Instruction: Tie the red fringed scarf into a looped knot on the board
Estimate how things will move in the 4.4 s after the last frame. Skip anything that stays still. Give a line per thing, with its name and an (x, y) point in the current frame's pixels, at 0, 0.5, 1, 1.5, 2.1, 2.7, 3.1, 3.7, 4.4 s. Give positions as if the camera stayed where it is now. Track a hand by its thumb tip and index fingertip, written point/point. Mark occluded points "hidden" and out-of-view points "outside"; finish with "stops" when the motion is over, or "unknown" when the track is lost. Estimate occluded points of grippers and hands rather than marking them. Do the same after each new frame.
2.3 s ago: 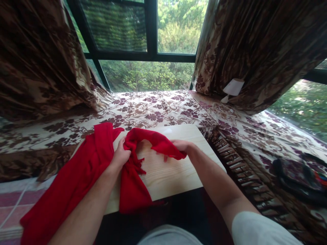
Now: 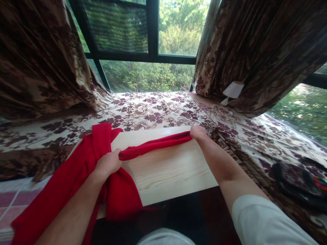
red fringed scarf: (134, 153) (132, 152) (135, 154) (131, 154) (136, 156) (136, 158) (133, 140) (139, 136) (138, 138)
left hand: (117, 161)/(121, 156) (115, 158)/(117, 154) (114, 160)/(118, 156) (112, 160)/(115, 158) (115, 165)/(118, 158) (126, 169)/(127, 166) (132, 146)/(139, 146) unknown
right hand: (190, 133)/(189, 127) (166, 149)/(166, 141) (173, 140)/(175, 138) (188, 146)/(183, 144) (195, 136)/(192, 131) (175, 148)/(174, 143) (172, 138)/(172, 137) (162, 136)/(165, 134) (162, 151)/(162, 151)

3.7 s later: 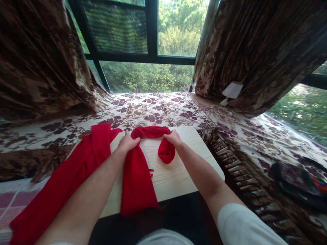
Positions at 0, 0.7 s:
right hand: (161, 136)/(164, 134) (161, 151)/(162, 151)

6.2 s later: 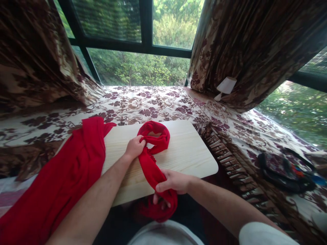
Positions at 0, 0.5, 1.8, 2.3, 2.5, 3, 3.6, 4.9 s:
red fringed scarf: (149, 152) (157, 143) (155, 148) (155, 152) (153, 147) (157, 151) stops
left hand: (144, 139)/(145, 143) (146, 142)/(147, 142) (147, 157)/(141, 141) (150, 158)/(143, 140) (151, 157)/(141, 139) (146, 163)/(154, 151) (152, 153)/(146, 151) (140, 145)/(132, 134)
right hand: (156, 192)/(151, 186) (183, 134)/(179, 133) (155, 141)/(155, 143) (156, 141)/(155, 135) (154, 150)/(153, 142) (157, 175)/(157, 174) (155, 153)/(162, 151) (174, 130)/(182, 122)

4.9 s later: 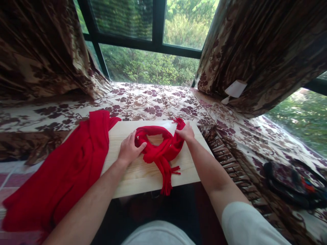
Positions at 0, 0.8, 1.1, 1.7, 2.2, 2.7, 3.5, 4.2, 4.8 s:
left hand: (143, 141)/(136, 130) (150, 149)/(151, 149) (155, 143)/(150, 130) (124, 130)/(125, 130) (128, 131)/(127, 130) (131, 133)/(129, 130) (137, 137)/(136, 137) (140, 141)/(137, 139) (140, 141)/(137, 138)
right hand: (177, 129)/(186, 123) (165, 140)/(166, 127) (154, 138)/(155, 127) (188, 122)/(184, 126) (183, 125)/(181, 128) (182, 127)/(181, 127) (180, 136)/(178, 139) (178, 137)/(177, 140) (178, 138)/(177, 141)

